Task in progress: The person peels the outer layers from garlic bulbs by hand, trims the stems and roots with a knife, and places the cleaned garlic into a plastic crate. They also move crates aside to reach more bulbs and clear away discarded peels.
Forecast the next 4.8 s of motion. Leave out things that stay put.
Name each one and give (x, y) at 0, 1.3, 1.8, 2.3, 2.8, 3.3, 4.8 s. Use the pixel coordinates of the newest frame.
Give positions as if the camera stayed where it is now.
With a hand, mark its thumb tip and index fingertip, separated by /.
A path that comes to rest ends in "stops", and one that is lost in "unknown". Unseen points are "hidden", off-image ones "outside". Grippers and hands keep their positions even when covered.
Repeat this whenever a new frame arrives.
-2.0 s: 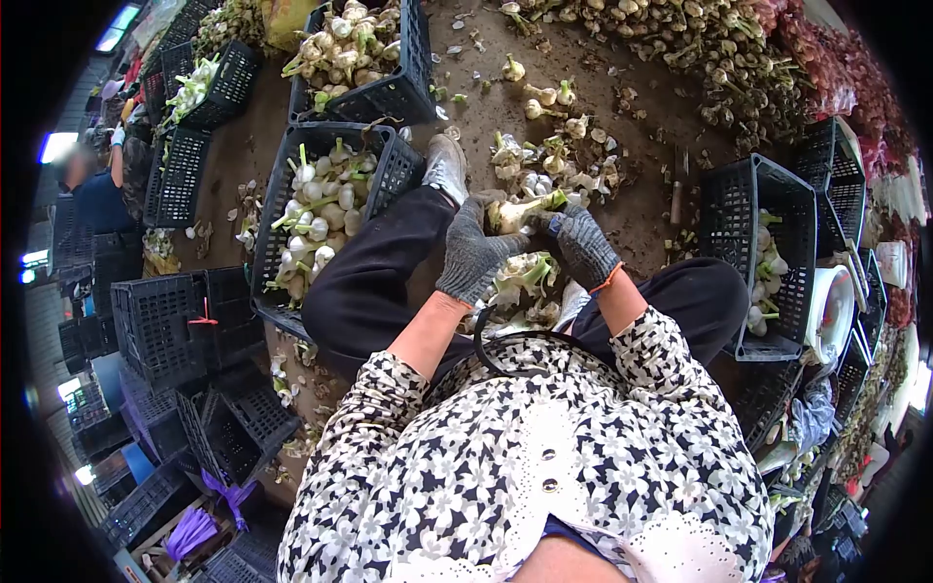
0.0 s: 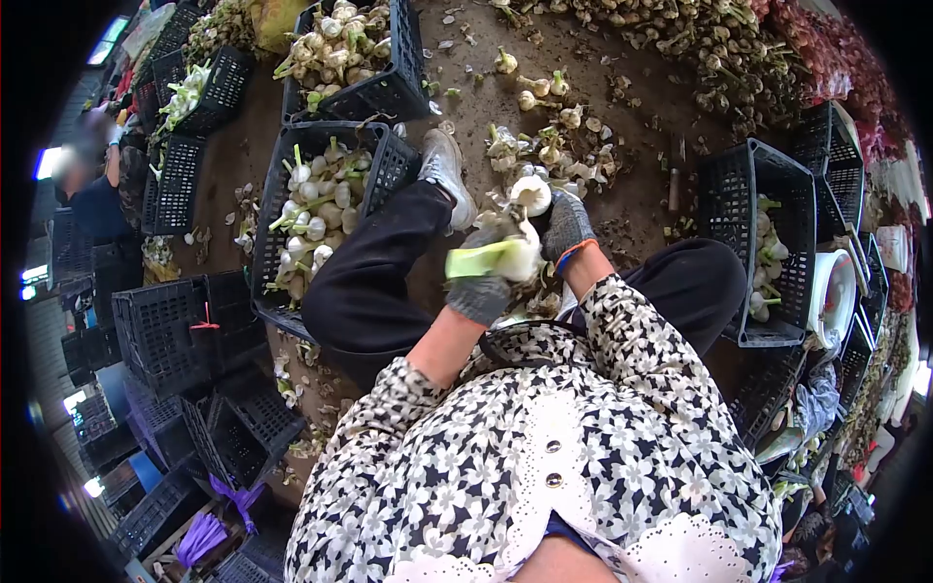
knife: (675, 175) (675, 175) (675, 175) (675, 175) (680, 164) (617, 122) (670, 157)
round unpeeled garlic bulb: (526, 101) (526, 101) (527, 98) (572, 105) (597, 106) (594, 120) hidden
left hand: (487, 229)/(506, 231) (501, 202)/(499, 196) (519, 159)/(517, 153) (582, 112)/(575, 100) (600, 109)/(603, 108) (603, 133)/(593, 121) (513, 73)/(494, 57)
right hand: (541, 191)/(532, 186) (645, 128)/(645, 111) (526, 101)/(534, 91) (613, 124)/(610, 119) (676, 178)/(690, 167) (636, 140)/(640, 119) (570, 105)/(582, 78)

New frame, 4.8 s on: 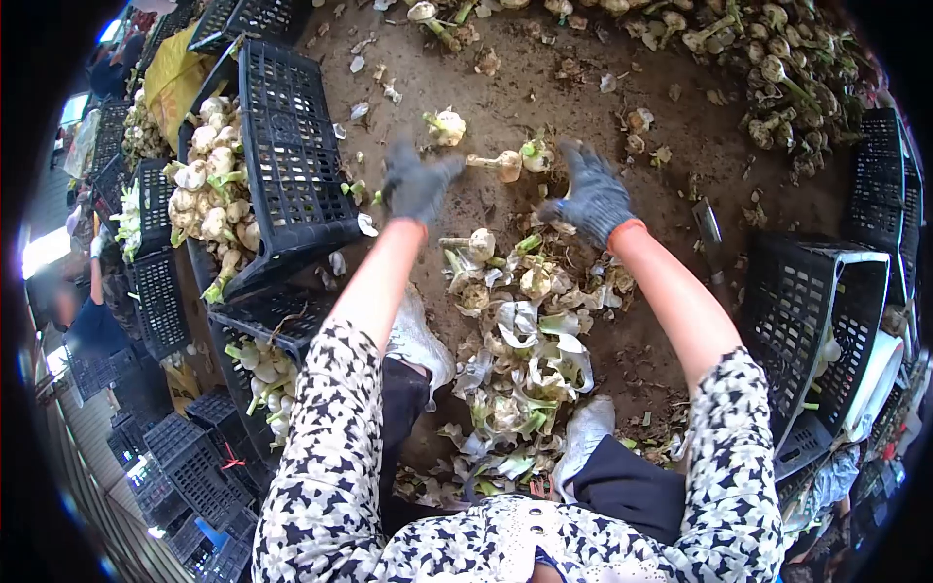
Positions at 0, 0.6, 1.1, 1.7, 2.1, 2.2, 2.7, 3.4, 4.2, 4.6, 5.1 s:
handful of garlic bulbs: (509, 165) (554, 189) (525, 228) (502, 295) (412, 257) (276, 244) (228, 194) hidden hidden hidden hidden
black crate of unpeeled garlic: (251, 175) (251, 175) (251, 175) (251, 175) (251, 175) (251, 175) (251, 175) (231, 201) (237, 169) (263, 150) (279, 152)
left hand: (455, 156)/(421, 131) (466, 261)/(467, 235) (446, 271)/(428, 231) (499, 312)/(492, 277) (402, 279)/(397, 257) (280, 262)/(268, 239) (242, 216)/(212, 210) (284, 268)/(261, 256) (306, 206)/(291, 204) (379, 141)/(360, 161) (415, 213)/(391, 218)
right hand: (554, 206)/(571, 142) (535, 175)/(547, 167) (539, 242)/(536, 203) (500, 307)/(500, 269) (400, 245)/(389, 233) (259, 229)/(252, 215) (372, 219)/(370, 183) (201, 228)/(197, 193) (278, 206)/(277, 205) (343, 97)/(341, 68) (367, 126)/(379, 113)

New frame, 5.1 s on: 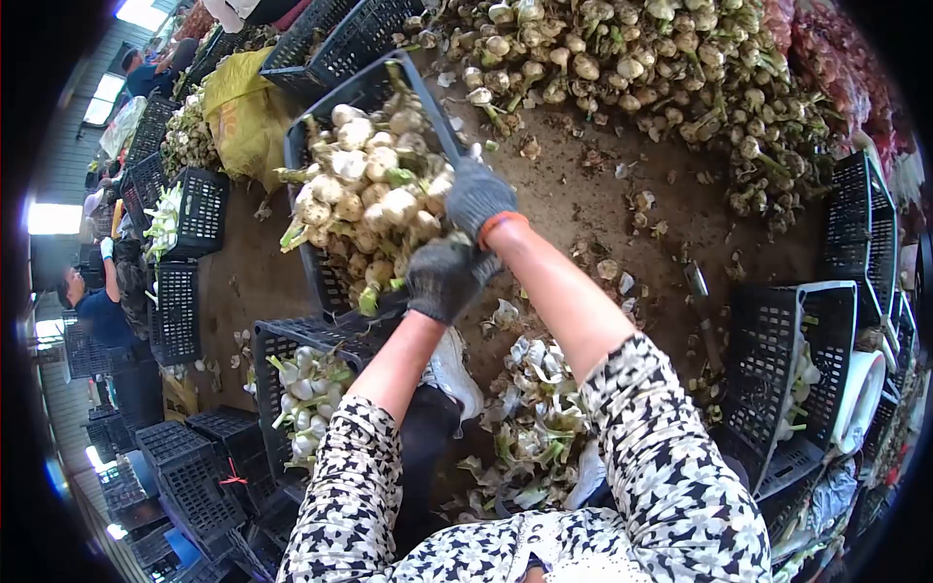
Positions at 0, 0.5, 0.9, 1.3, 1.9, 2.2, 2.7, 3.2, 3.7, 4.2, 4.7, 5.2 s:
black crate of unpeeled garlic: (376, 189) (469, 217) (477, 198) stops
black crate of peeled garlic: (318, 401) (318, 401) (318, 401) (318, 401) (318, 401) (318, 401) (318, 401) (347, 405) (327, 349) (297, 301) stops
pile of garlic peels: (536, 415) (536, 415) (551, 418) (483, 501) (386, 565) (386, 565) (386, 565) (386, 565) (386, 565) (386, 565) hidden hidden
thin dry garlic stalk: (348, 334) (348, 334) (348, 334) (348, 334) (348, 334) (348, 334) (280, 410) hidden hidden hidden hidden hidden
left hand: (491, 255)/(471, 257) (550, 340)/(542, 314) (594, 383)/(597, 362) (477, 447)/(485, 429) (309, 490)/(308, 477) (319, 424)/(302, 399) (280, 434)/(277, 425) (342, 508)/(346, 504) (322, 458)/(320, 453) (335, 459)/(345, 449) unknown
right hand: (461, 185)/(466, 177) (621, 261)/(619, 251) (613, 307)/(623, 281) (482, 489)/(484, 478) (481, 433)/(486, 417) (403, 451)/(408, 435) (401, 433)/(405, 417) (367, 435)/(369, 415) (327, 374)/(331, 349) (531, 451)/(534, 406) (644, 363)/(643, 364) (673, 459)/(671, 457)

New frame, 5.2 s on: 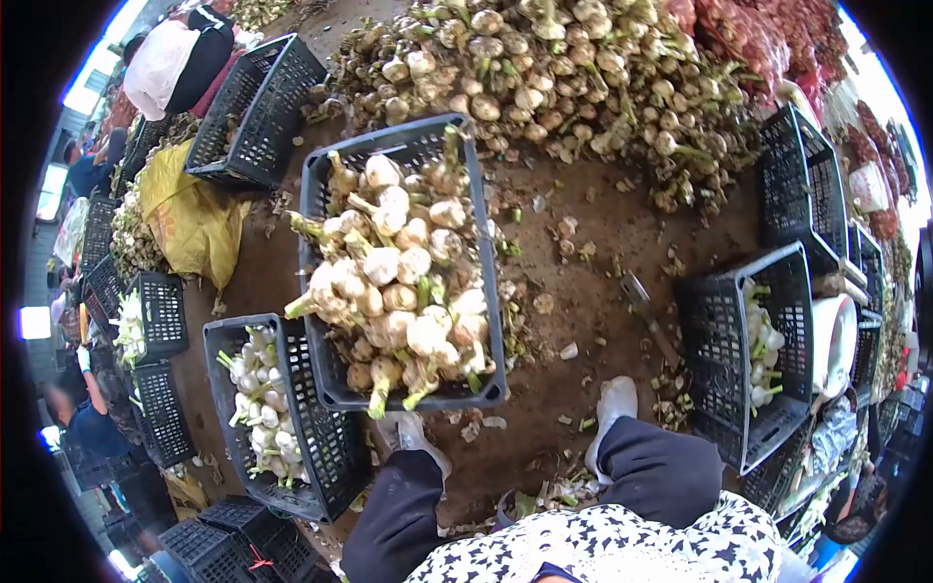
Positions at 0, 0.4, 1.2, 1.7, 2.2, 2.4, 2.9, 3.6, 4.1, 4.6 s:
dirty garlic bulb with stem: hidden hidden hidden (525, 61) (491, 64) (484, 132) hidden hidden hidden hidden
dirty garlic bulb with stem: hidden hidden hidden hidden (547, 63) (568, 106) hidden hidden hidden hidden
small bunch of dirty garlic: hidden hidden hidden hidden hidden hidden (493, 60) (704, 184) (578, 175) hidden
right hand: (608, 490)/(608, 487) (568, 392)/(569, 388) (577, 184)/(578, 160) (516, 61)/(541, 52) (538, 67)/(555, 61) (576, 97)/(567, 95) (492, 67)/(493, 67) (729, 168)/(718, 162) (588, 158)/(580, 164) (475, 199)/(489, 189)

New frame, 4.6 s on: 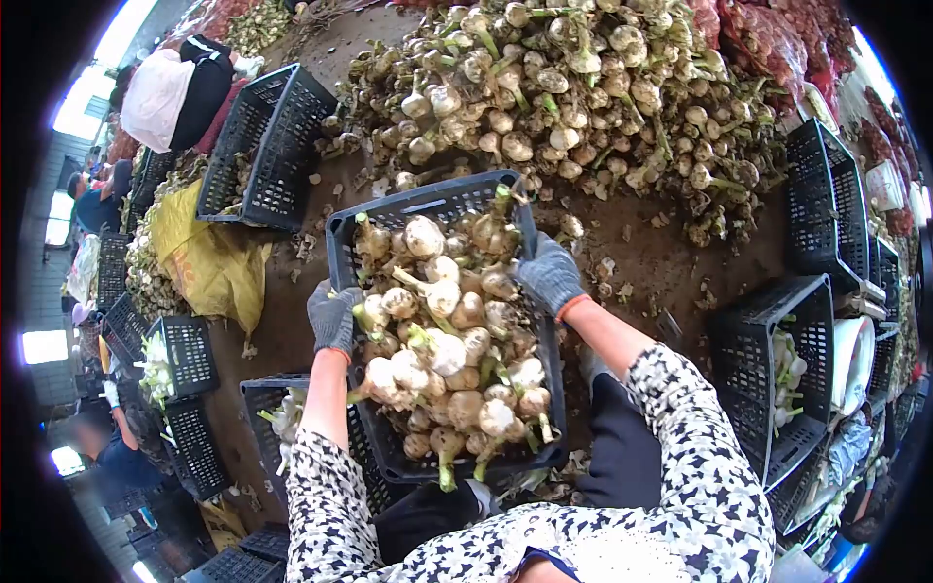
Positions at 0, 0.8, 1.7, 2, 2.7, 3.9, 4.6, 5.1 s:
black crate of unpeeled garlic: (445, 332) (557, 213) (559, 209) (563, 210) (561, 267) stops
black crate of peeled garlic: (299, 434) (299, 434) (327, 440) (331, 423) (338, 385) stops
garlic bulb with long stem: hidden hidden hidden hidden (591, 220) (512, 574) (480, 543) (568, 511)
left hand: (360, 291)/(355, 283) (459, 135)/(451, 129) (330, 367)/(332, 369) (344, 330)/(350, 338) (408, 327)/(388, 310) (534, 581)/(516, 560) (509, 556)/(490, 524) (575, 515)/(567, 470)
right hand: (522, 265)/(534, 250) (663, 161)/(670, 146) (662, 160)/(682, 151) (656, 159)/(685, 150) (604, 234)/(590, 195) outside/(530, 563) (502, 545)/(496, 529) (598, 499)/(592, 487)

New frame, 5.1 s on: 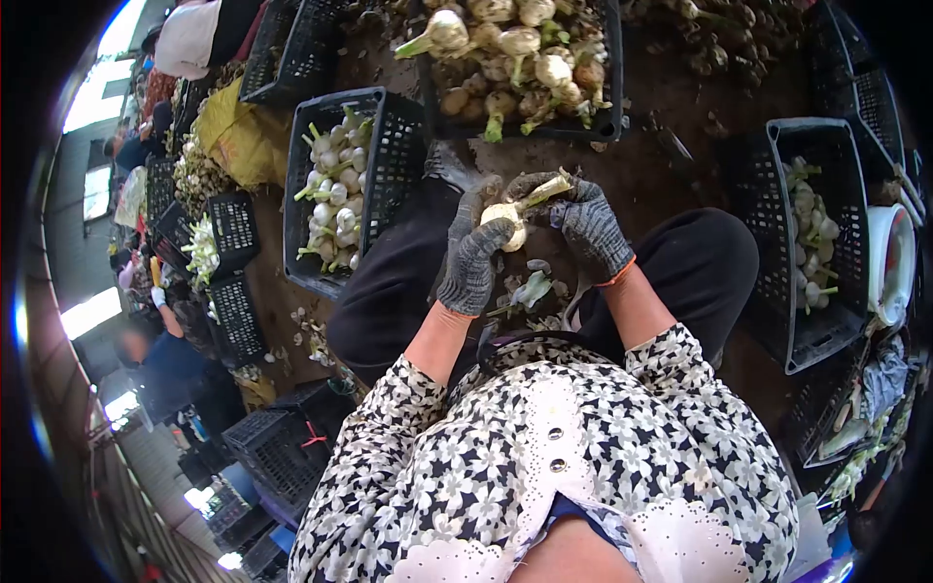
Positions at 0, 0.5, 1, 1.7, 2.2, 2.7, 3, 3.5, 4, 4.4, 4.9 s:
garlic bulb with long stem: (504, 224) (551, 175) (537, 153) (499, 214) (503, 179) (753, 125) hidden hidden hidden hidden hidden
strip of garlic peel: hidden hidden hidden (475, 209) (393, 302) hidden hidden hidden hidden hidden hidden
garlic bulb with long stem: hidden hidden hidden hidden hidden (562, 92) (562, 92) (573, 88) (500, 214) (507, 233) (507, 235)
left hand: (506, 220)/(509, 184) (573, 187)/(543, 149) (510, 136)/(541, 144) (475, 205)/(475, 196) (401, 286)/(426, 278) (461, 233)/(462, 229) (497, 227)/(498, 225) (485, 221)/(488, 220) (521, 234)/(491, 191) (528, 259)/(503, 213) (524, 259)/(512, 215)
right hand: (536, 208)/(528, 192) (580, 173)/(574, 153) (586, 165)/(581, 149) (516, 188)/(513, 181) (522, 169)/(502, 172) (777, 135)/(773, 122) (803, 146)/(824, 128) (569, 84)/(584, 65) (522, 207)/(507, 200) (518, 219)/(519, 206) (534, 229)/(526, 218)

